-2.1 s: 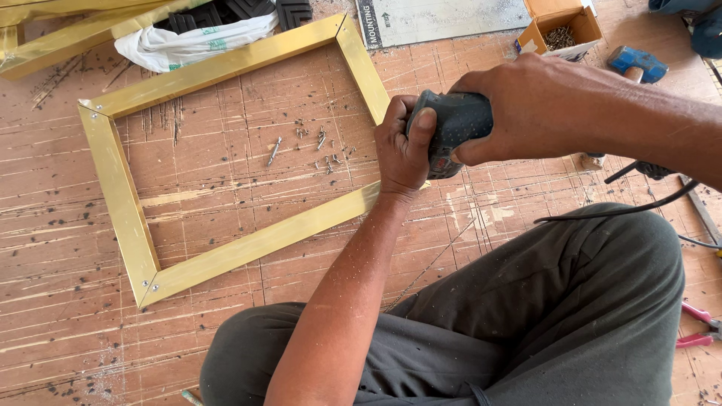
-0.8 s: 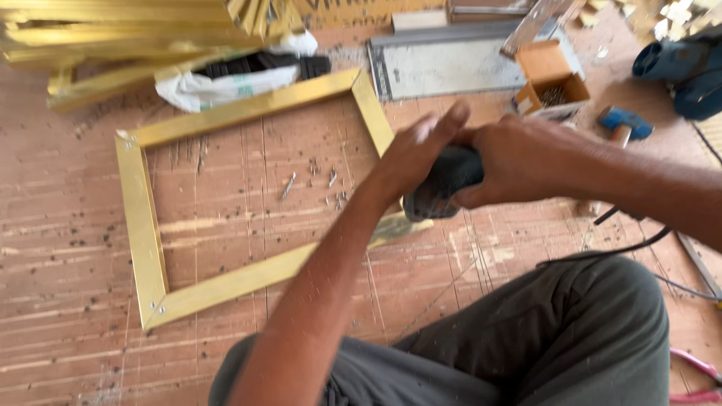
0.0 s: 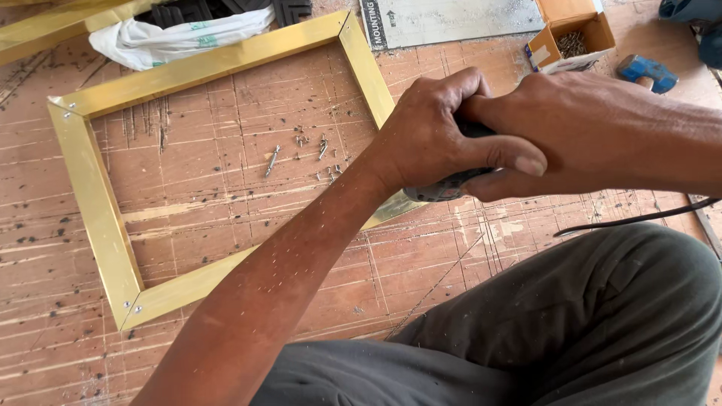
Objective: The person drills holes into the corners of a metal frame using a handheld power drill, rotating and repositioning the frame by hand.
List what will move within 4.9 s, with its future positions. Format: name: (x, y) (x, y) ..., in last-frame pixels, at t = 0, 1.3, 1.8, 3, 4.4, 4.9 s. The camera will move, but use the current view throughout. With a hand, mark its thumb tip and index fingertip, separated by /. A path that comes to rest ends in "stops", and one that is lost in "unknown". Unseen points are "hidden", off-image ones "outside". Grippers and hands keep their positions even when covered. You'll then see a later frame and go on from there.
dark blue corded power drill: (460, 164) (451, 166) (455, 166) (484, 136) (486, 162) (471, 160)
left hand: (527, 176)/(481, 129) (521, 173)/(475, 126) (520, 174)/(474, 125) (435, 101)/(450, 108) (458, 142)/(447, 135) (473, 150)/(463, 121)
right hand: (478, 192)/(487, 137) (472, 195)/(471, 131) (472, 193)/(467, 126) (494, 178)/(500, 104) (477, 186)/(499, 135) (469, 196)/(481, 135)

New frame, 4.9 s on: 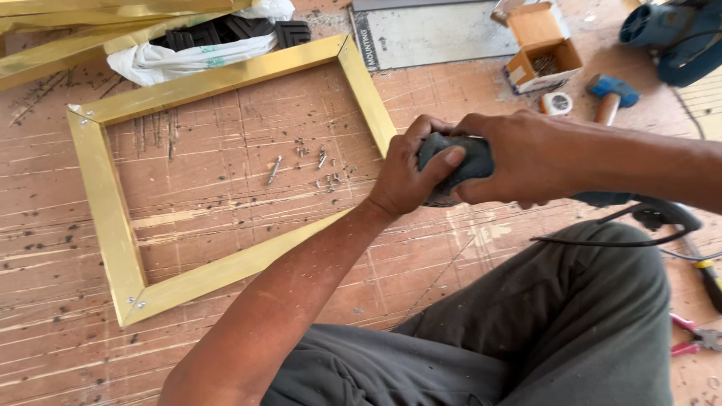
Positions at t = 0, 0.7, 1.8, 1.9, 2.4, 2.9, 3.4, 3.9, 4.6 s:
dark blue corded power drill: (460, 165) (460, 160) (454, 155) (454, 153) stops
left hand: (462, 154)/(452, 131) (450, 150)/(442, 135) (443, 144)/(435, 134) (442, 143)/(435, 132) (440, 142)/(432, 130) (440, 141)/(432, 126) stops

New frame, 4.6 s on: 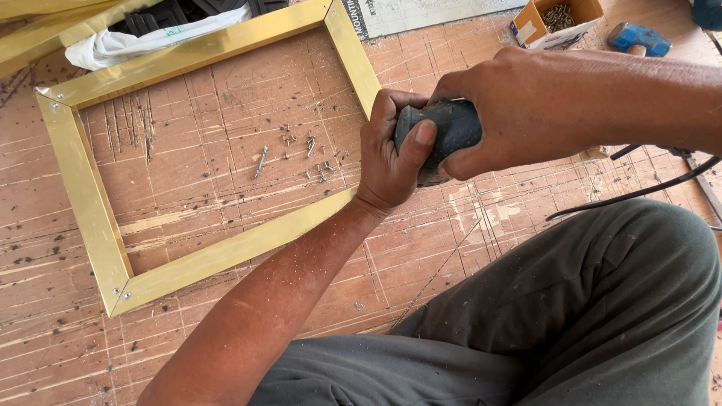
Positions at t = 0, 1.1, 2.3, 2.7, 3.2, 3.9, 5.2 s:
dark blue corded power drill: (447, 133) (446, 134) (462, 141) (502, 142) (517, 150) (555, 143) (541, 131)
gold rectangular metal frame: (222, 143) (222, 143) (222, 143) (222, 143) (222, 143) (222, 143) (242, 209)
left hand: (429, 127)/(422, 104) (430, 129)/(421, 105) (429, 102)/(421, 106) (493, 112)/(456, 98) (514, 125)/(478, 111) (407, 14)/(379, 27) (367, 76)/(321, 47)
right hand: (457, 173)/(467, 109) (453, 175)/(461, 108) (472, 175)/(488, 136) (507, 199)/(520, 108) (511, 210)/(533, 115) (592, 189)/(565, 161) (581, 180)/(535, 167)

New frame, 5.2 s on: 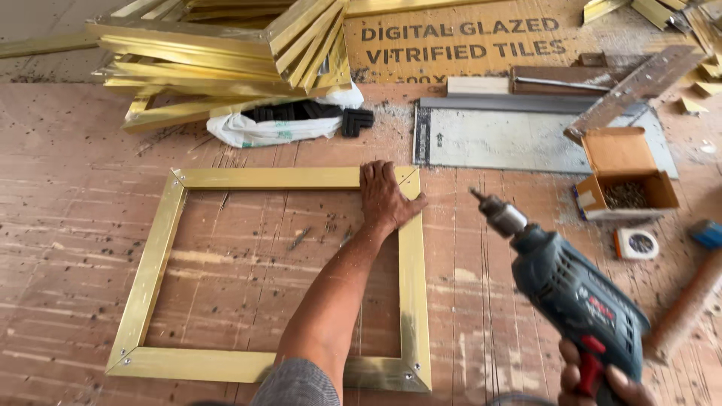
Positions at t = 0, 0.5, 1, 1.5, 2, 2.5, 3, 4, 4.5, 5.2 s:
dark blue corded power drill: (578, 302) (560, 281) (489, 193) (478, 188) (467, 180) (413, 156) (420, 168) (426, 169) (426, 166) (426, 163)
gold rectangular metal frame: (282, 271) (267, 309) (254, 311) (248, 308) stops
left hand: (422, 199)/(391, 167) (414, 236)/(394, 204) (399, 218)/(400, 212) (400, 215)/(402, 211) (402, 217)/(402, 212) (372, 125)/(399, 129) (409, 116)/(431, 130) (410, 126)/(422, 145) (408, 124)/(422, 141) (408, 120)/(420, 142)
right hand: (617, 374)/(567, 337) (598, 346)/(584, 306) (518, 222)/(529, 201) (511, 209)/(515, 182) (504, 197)/(510, 164) (435, 173)/(447, 149) (409, 167)/(444, 153) (426, 180)/(464, 161) (425, 177)/(464, 159) (427, 178)/(471, 162)

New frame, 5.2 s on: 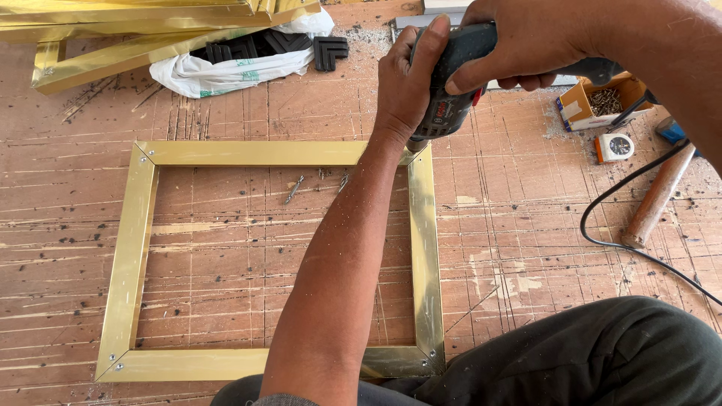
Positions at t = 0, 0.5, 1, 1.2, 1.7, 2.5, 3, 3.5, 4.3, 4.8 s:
right hand: (460, 93)/(500, 72) (457, 93)/(497, 71) (456, 97)/(494, 78) (457, 95)/(489, 73) (453, 95)/(483, 72) (453, 95)/(490, 74) (452, 95)/(483, 75) (454, 98)/(486, 74) (458, 96)/(491, 75) (459, 97)/(494, 78)

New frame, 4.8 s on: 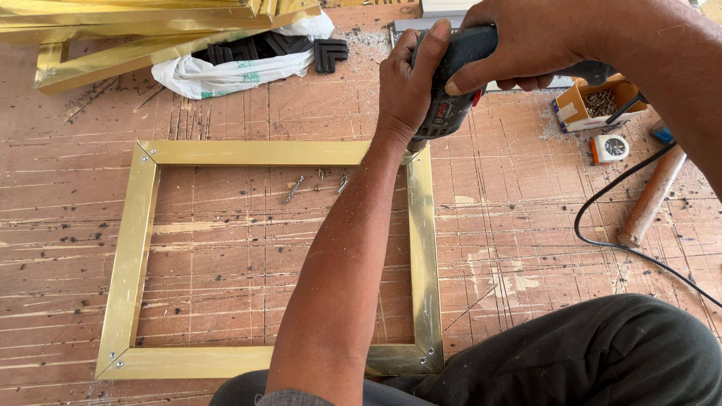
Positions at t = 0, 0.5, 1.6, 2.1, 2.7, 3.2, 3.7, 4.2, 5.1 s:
dark blue corded power drill: (455, 80) (454, 82) (456, 80) (455, 80) (457, 79) (462, 46) (457, 70) (450, 74) (450, 74)
left hand: (438, 35)/(440, 60) (436, 39)/(439, 61) (396, 84)/(444, 105) (393, 82)/(444, 89) (396, 82)/(439, 102) (391, 51)/(429, 91) (401, 70)/(443, 95) (387, 49)/(434, 55) (425, 37)/(428, 66)
right hand: (457, 94)/(492, 75) (457, 91)/(487, 74) (472, 87)/(491, 56) (468, 85)/(487, 58) (470, 89)/(488, 56) (487, 69)/(519, 43) (465, 76)/(500, 35) (461, 78)/(482, 26) (453, 87)/(481, 46)

